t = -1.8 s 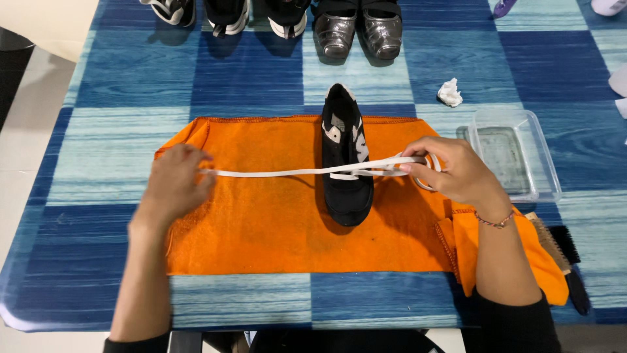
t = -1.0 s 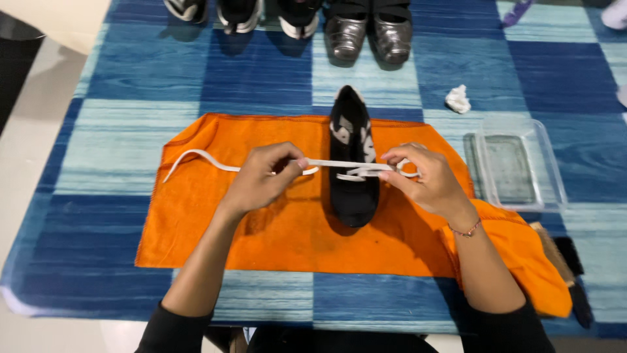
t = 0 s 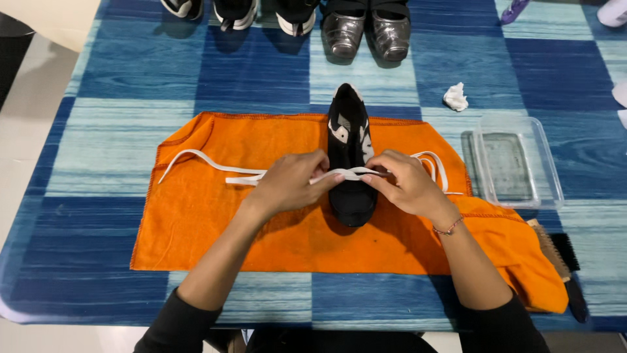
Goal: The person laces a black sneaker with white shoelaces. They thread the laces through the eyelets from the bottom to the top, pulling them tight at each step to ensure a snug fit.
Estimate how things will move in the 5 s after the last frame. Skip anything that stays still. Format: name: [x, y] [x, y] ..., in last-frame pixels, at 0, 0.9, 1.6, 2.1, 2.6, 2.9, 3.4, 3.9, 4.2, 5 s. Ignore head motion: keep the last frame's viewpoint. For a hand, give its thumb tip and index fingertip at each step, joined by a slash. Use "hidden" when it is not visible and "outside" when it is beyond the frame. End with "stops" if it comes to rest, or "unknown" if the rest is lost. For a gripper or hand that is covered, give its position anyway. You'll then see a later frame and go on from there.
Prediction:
white shoelace: [348, 174] [366, 170] [380, 167] [413, 178] [351, 174] [382, 168] [383, 186] [381, 172] [358, 174] [362, 170]
left hand: [340, 179]/[326, 173] [361, 154]/[357, 142] [375, 149]/[366, 126] [428, 184]/[424, 184] [437, 195]/[426, 183] [402, 203]/[391, 205] [418, 203]/[412, 175] [390, 213]/[388, 213] [379, 255]/[365, 255] [345, 167]/[350, 159]
right hand: [365, 178]/[365, 171] [415, 174]/[418, 172] [483, 155]/[487, 153] [461, 161]/[453, 155] [426, 169]/[423, 155] [452, 150]/[446, 142] [424, 165]/[421, 156] [460, 169]/[456, 161] [463, 159]/[458, 159] [369, 160]/[372, 155]

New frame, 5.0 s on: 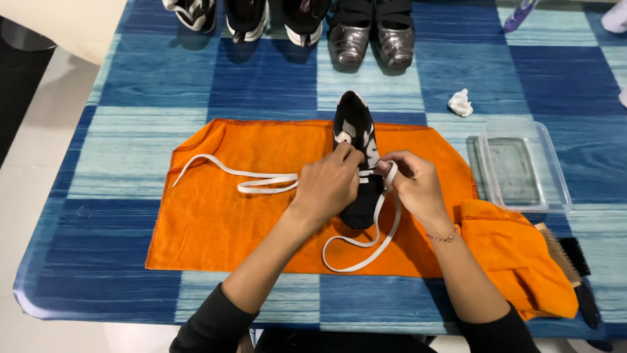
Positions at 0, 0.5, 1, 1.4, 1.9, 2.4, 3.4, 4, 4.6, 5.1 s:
white shoelace: [370, 174] [370, 185] [375, 189] [374, 188] [373, 188] [366, 183] [352, 173] [350, 174] [366, 179] [357, 176]
left hand: [354, 170]/[359, 163] [358, 179]/[357, 169] [363, 170]/[360, 174] [364, 169]/[361, 170] [364, 172]/[368, 167] [353, 161]/[352, 165] [305, 181]/[295, 160] [330, 171]/[321, 172] [356, 174]/[357, 165] [344, 166]/[344, 167]
right hand: [377, 164]/[380, 159] [375, 171]/[379, 169] [378, 173]/[381, 171] [380, 167]/[383, 166] [368, 166]/[372, 161] [373, 167]/[373, 159] [371, 180]/[365, 156] [357, 185]/[363, 162] [355, 196]/[362, 158] [357, 199]/[364, 158]

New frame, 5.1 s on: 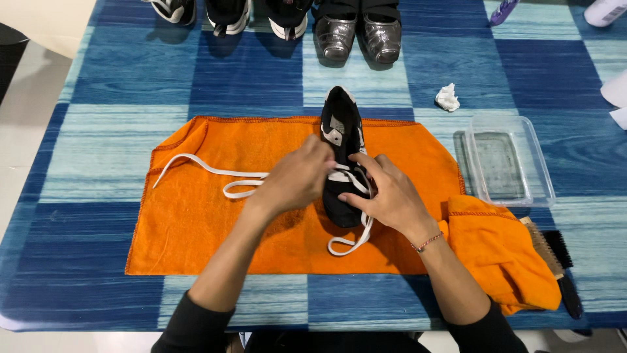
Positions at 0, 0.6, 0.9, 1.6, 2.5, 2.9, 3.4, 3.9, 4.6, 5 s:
white shoelace: [343, 175] [334, 172] [349, 176] [325, 170] [323, 168] [319, 172] [334, 174] [304, 168] [329, 171] [325, 169]
left hand: [330, 164]/[330, 165] [316, 172]/[323, 157] [343, 173]/[338, 169] [271, 163]/[268, 165] [280, 151]/[276, 161] [278, 176]/[270, 161] [330, 172]/[317, 175] [246, 152]/[239, 160] [316, 169]/[312, 176] [313, 172]/[304, 170]
right hand: [344, 198]/[350, 155] [350, 219]/[355, 151] [347, 221]/[352, 151] [347, 219]/[351, 152] [346, 219]/[355, 166] [348, 208]/[356, 162] [344, 219]/[355, 157] [346, 215]/[356, 158] [350, 200]/[366, 147] [356, 191]/[361, 152]

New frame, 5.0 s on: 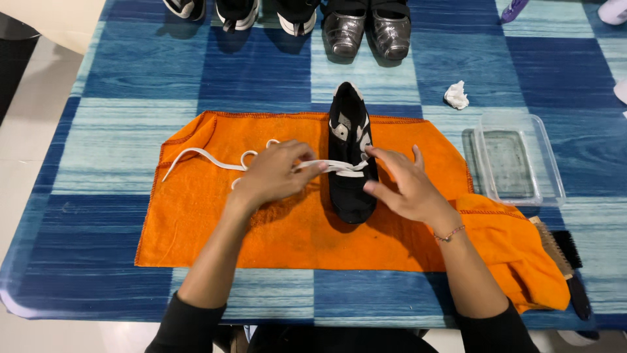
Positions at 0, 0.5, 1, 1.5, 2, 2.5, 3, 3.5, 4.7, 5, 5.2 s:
white shoelace: [333, 166] [345, 170] [333, 166] [329, 166] [319, 167] [316, 168] [319, 167] [337, 176] [329, 165] [354, 169] [363, 172]
left hand: [321, 169]/[312, 167] [338, 167]/[329, 170] [316, 157]/[315, 166] [306, 176]/[308, 160] [285, 180]/[290, 159] [291, 173]/[298, 169] [292, 180]/[297, 173] [304, 198]/[304, 183] [299, 179]/[304, 171] [290, 173]/[295, 167] [294, 172]/[297, 167]
right hand: [364, 188]/[369, 150] [369, 155]/[352, 138] [378, 149]/[361, 136] [376, 149]/[361, 137] [355, 168]/[354, 162] [334, 171]/[337, 160] [356, 162]/[363, 162] [383, 170]/[385, 179] [351, 164]/[356, 164] [480, 145]/[481, 152] [502, 155]/[506, 162]

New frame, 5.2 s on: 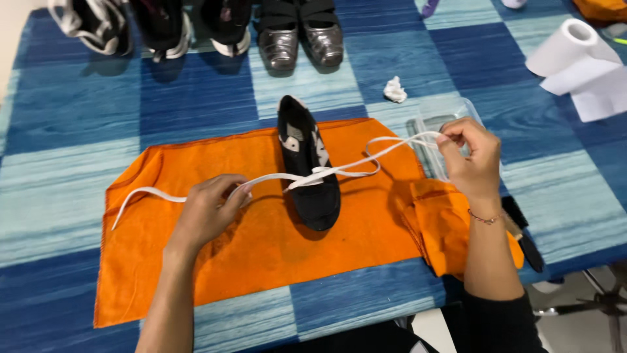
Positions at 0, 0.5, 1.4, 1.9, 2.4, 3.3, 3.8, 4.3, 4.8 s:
white shoelace: [315, 176] [314, 176] [280, 179] [265, 190] [286, 179] [290, 192] [312, 199] [300, 192] [305, 212]
left hand: [249, 189]/[251, 183] [258, 193]/[252, 196] [273, 188]/[277, 184] [225, 208]/[228, 198] [205, 187]/[198, 185] [271, 173]/[281, 165] [240, 165]/[246, 158] [273, 196]/[286, 187] [300, 201]/[296, 184]
right hand: [437, 136]/[441, 142] [353, 178]/[349, 153] [292, 198]/[282, 173] [280, 190]/[284, 185] [312, 178]/[316, 184] [288, 199]/[299, 210] [341, 211]/[347, 221] [310, 187]/[308, 186] [299, 193]/[298, 194]

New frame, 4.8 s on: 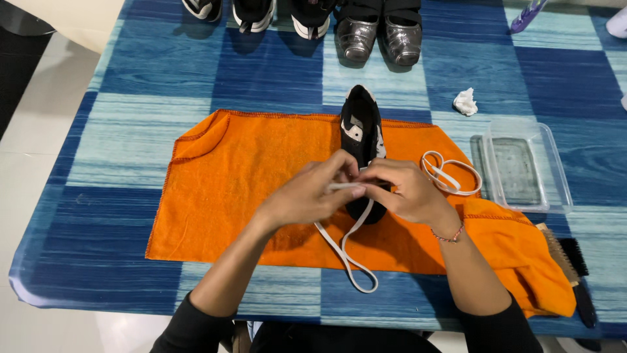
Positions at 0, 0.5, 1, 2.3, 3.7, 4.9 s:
white shoelace: [361, 206] [366, 203] [367, 200] [362, 182] [356, 179] [358, 174]
left hand: [359, 194]/[357, 177] [345, 168]/[346, 167] [339, 163]/[338, 161] [338, 161]/[336, 161] [352, 162]/[344, 133] [348, 165]/[353, 149]
right hand: [358, 186]/[357, 187] [357, 169]/[356, 155] [355, 155]/[362, 157] [371, 157]/[355, 151] [367, 165]/[365, 162] [410, 162]/[406, 161]

